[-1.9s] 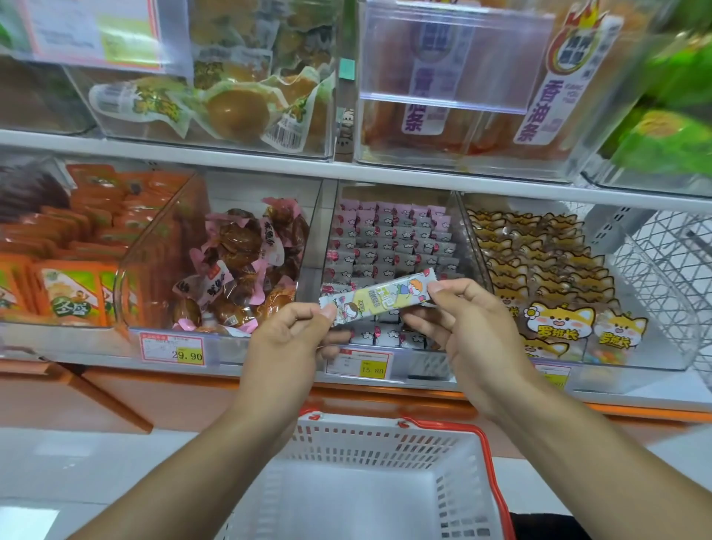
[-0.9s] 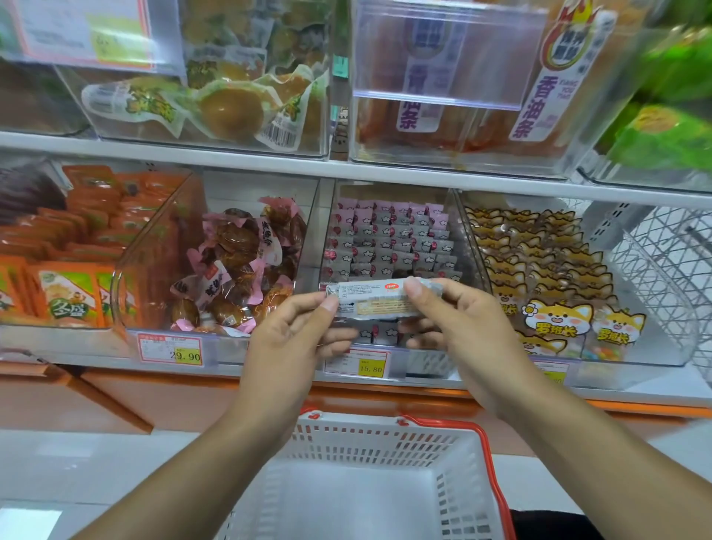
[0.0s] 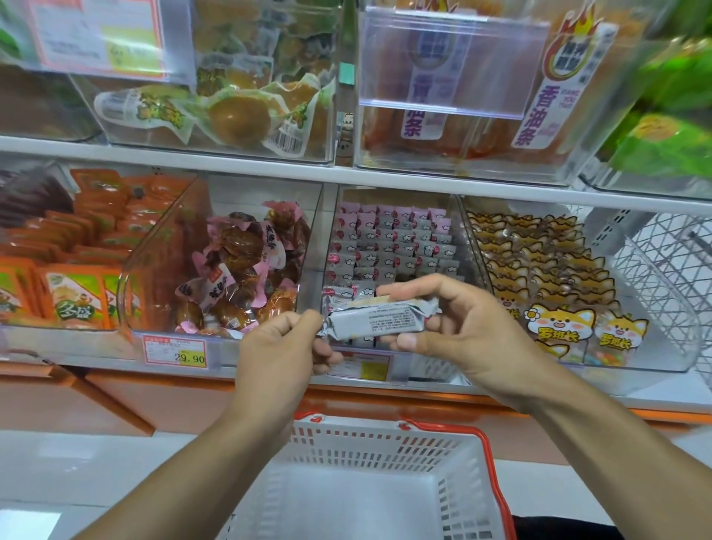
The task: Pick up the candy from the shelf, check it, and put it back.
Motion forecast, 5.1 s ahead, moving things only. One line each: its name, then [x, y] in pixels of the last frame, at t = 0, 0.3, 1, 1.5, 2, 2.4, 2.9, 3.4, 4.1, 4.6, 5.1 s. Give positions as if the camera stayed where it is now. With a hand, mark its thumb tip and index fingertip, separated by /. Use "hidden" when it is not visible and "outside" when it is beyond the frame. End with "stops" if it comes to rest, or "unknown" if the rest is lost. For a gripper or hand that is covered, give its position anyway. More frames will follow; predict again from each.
small candy bar in cartoon-printed wrapper: [378, 318] [439, 262] [411, 258] [404, 254] [397, 249] [408, 270] [378, 296] [374, 310] [380, 309] [373, 319] [424, 241]
left hand: [314, 317]/[326, 336] [342, 317]/[349, 328] [395, 383]/[398, 332] [393, 387]/[399, 340] [383, 376]/[391, 329] [348, 315]/[343, 295] [323, 306]/[337, 314] [314, 314]/[325, 321] [328, 306]/[326, 326] [326, 333]/[331, 326] [379, 366]/[388, 328]
right hand: [402, 347]/[392, 301] [440, 260]/[446, 256] [400, 269]/[410, 241] [402, 269]/[395, 259] [415, 238]/[408, 235] [453, 262]/[449, 262] [426, 290]/[425, 290] [395, 331]/[397, 292] [428, 285]/[414, 299] [406, 334]/[398, 290] [427, 242]/[446, 228]

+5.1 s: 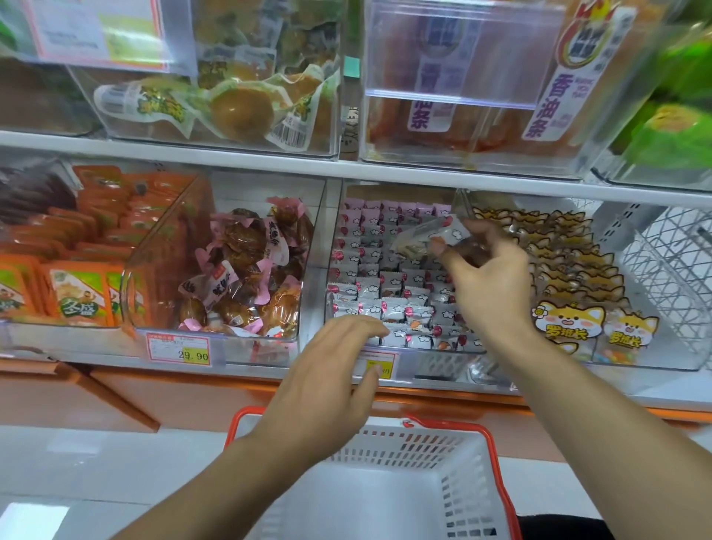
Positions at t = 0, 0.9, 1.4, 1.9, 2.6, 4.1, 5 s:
small candy bar in cartoon-printed wrapper: [429, 237] [399, 239] [382, 241] [371, 302] [388, 302] [383, 320] [386, 231]
left hand: [385, 364]/[394, 326] [382, 378]/[392, 334] [371, 362]/[381, 333] [330, 309]/[332, 303] [330, 309]/[343, 316] [330, 329]/[337, 320] [388, 382]/[395, 330]
right hand: [433, 238]/[453, 224] [375, 272]/[369, 256] [408, 233]/[397, 225] [419, 297]/[404, 272] [441, 290]/[435, 290] [431, 288]/[409, 286] [389, 239]/[400, 214]

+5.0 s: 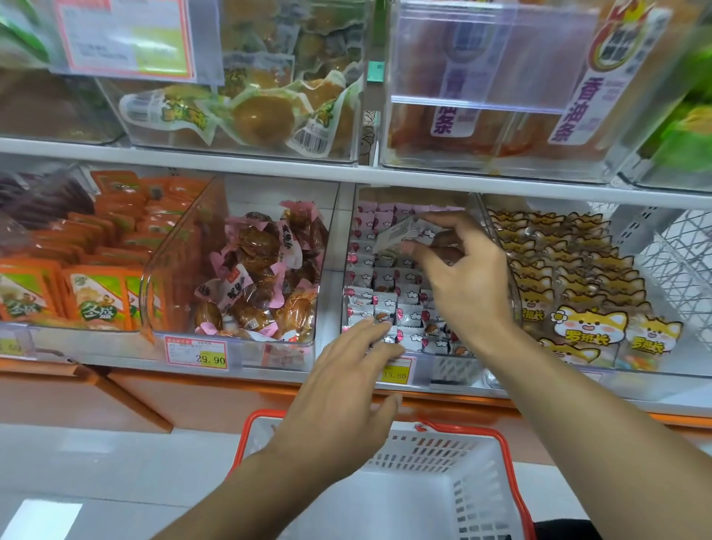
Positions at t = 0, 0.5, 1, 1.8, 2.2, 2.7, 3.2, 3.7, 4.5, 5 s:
small candy bar in cartoon-printed wrapper: [403, 235] [404, 242] [392, 260] [389, 252] [387, 247] [385, 306] [396, 307] [400, 306] [392, 306] [386, 298]
left hand: [406, 388]/[412, 335] [405, 391]/[412, 341] [407, 390]/[413, 340] [409, 393]/[413, 343] [378, 344]/[378, 322] [325, 296]/[321, 312] [346, 307]/[352, 304] [346, 314]/[353, 299] [330, 312]/[336, 304] [332, 312]/[344, 307]
right hand: [406, 243]/[417, 218] [405, 250]/[412, 227] [385, 262]/[389, 240] [361, 272]/[355, 270] [430, 216]/[430, 218] [434, 290]/[426, 289] [430, 305]/[426, 276] [449, 291]/[439, 304] [444, 285]/[424, 283] [434, 300]/[425, 280]

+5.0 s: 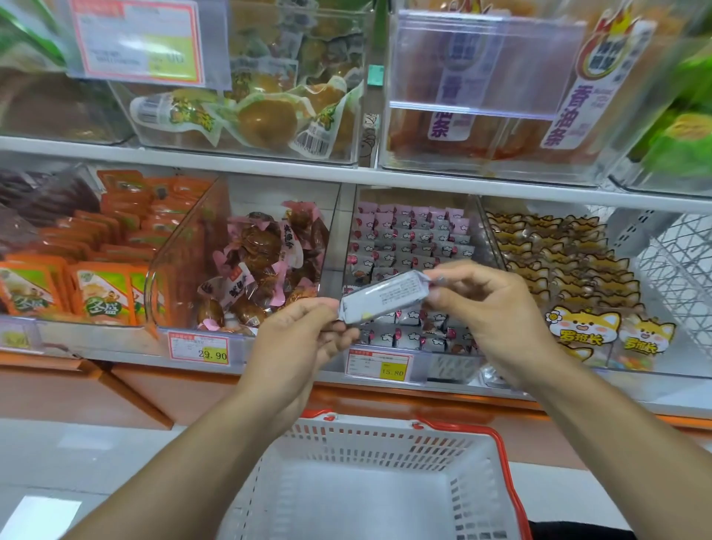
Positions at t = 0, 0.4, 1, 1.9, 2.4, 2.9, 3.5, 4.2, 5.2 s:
small candy bar in cartoon-printed wrapper: [384, 296] [390, 251] [389, 286] [388, 348] [402, 344] [368, 282] [380, 290] [368, 294] [374, 243]
left hand: [331, 309]/[343, 305] [377, 338]/[378, 310] [383, 354]/[386, 328] [335, 364]/[340, 356] [333, 369]/[319, 384] [303, 292]/[312, 297] [320, 290]/[324, 287] [312, 306]/[335, 318] [379, 335]/[375, 332]
right hand: [430, 298]/[422, 279] [413, 239]/[416, 242] [366, 250]/[361, 243] [444, 329]/[443, 334] [463, 325]/[461, 335] [426, 279]/[422, 288] [415, 307]/[410, 282] [415, 306]/[414, 271] [369, 245]/[367, 232]

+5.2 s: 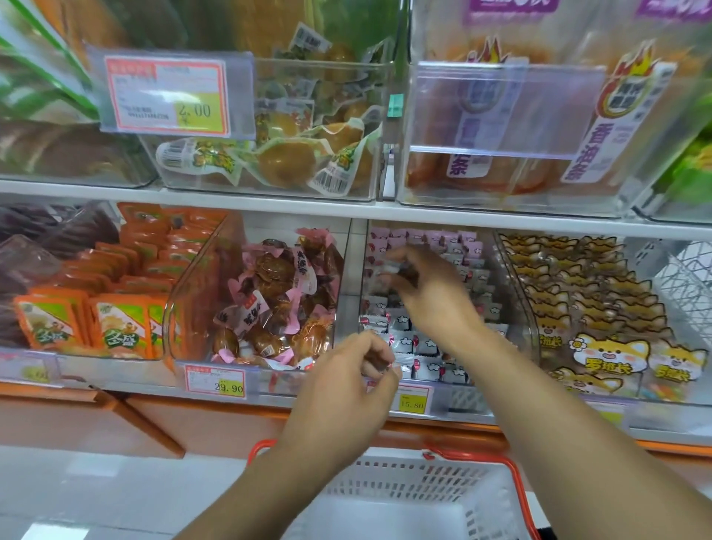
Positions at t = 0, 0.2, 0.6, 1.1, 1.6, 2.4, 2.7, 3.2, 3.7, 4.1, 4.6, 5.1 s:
small candy bar in cartoon-printed wrapper: [389, 271] [396, 271] [410, 273] [431, 275] [404, 310] [398, 325] [413, 331] [404, 341] [408, 334] [424, 267] [406, 265] [408, 257]
left hand: [398, 367]/[394, 365] [404, 372]/[398, 365] [406, 375]/[401, 365] [385, 343]/[382, 333] [346, 320]/[359, 322] [337, 324]/[352, 320] [362, 333]/[357, 316] [351, 340]/[364, 327] [377, 353]/[389, 347] [379, 355]/[386, 346] [396, 376]/[407, 359] [398, 381]/[409, 361]
right hand: [384, 273]/[381, 260] [389, 278]/[371, 272] [409, 267]/[398, 272] [478, 253]/[477, 255] [454, 305]/[444, 307] [442, 330]/[437, 320] [462, 310]/[440, 319] [448, 325]/[439, 304] [440, 334]/[445, 293] [435, 272]/[453, 256] [411, 271]/[425, 252] [416, 269]/[414, 244]

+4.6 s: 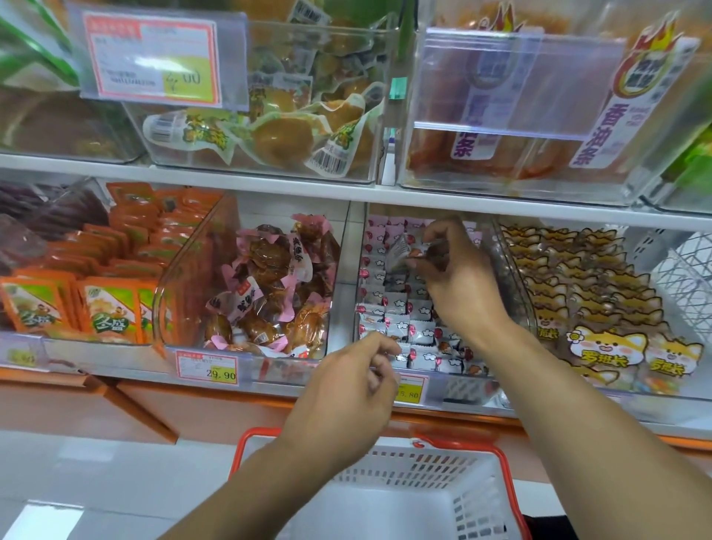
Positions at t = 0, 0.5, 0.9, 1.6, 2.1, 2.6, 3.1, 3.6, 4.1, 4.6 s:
small candy bar in cartoon-printed wrapper: [405, 253] [406, 245] [399, 261] [403, 259] [411, 259] [409, 265] [400, 256] [418, 250] [438, 242] [408, 309]
left hand: [392, 365]/[403, 348] [394, 370]/[405, 350] [395, 371]/[406, 349] [396, 371]/[406, 348] [397, 370]/[407, 348] [398, 373]/[408, 353] [400, 375]/[409, 352] [400, 376]/[409, 354] [397, 371]/[409, 356] [358, 311]/[369, 304]
right hand: [409, 260]/[424, 240] [414, 258]/[413, 232] [400, 268]/[403, 246] [400, 263]/[402, 239] [404, 269]/[411, 240] [404, 276]/[404, 246] [400, 247]/[410, 221] [427, 265]/[409, 252] [468, 225]/[467, 225] [454, 304]/[449, 305]

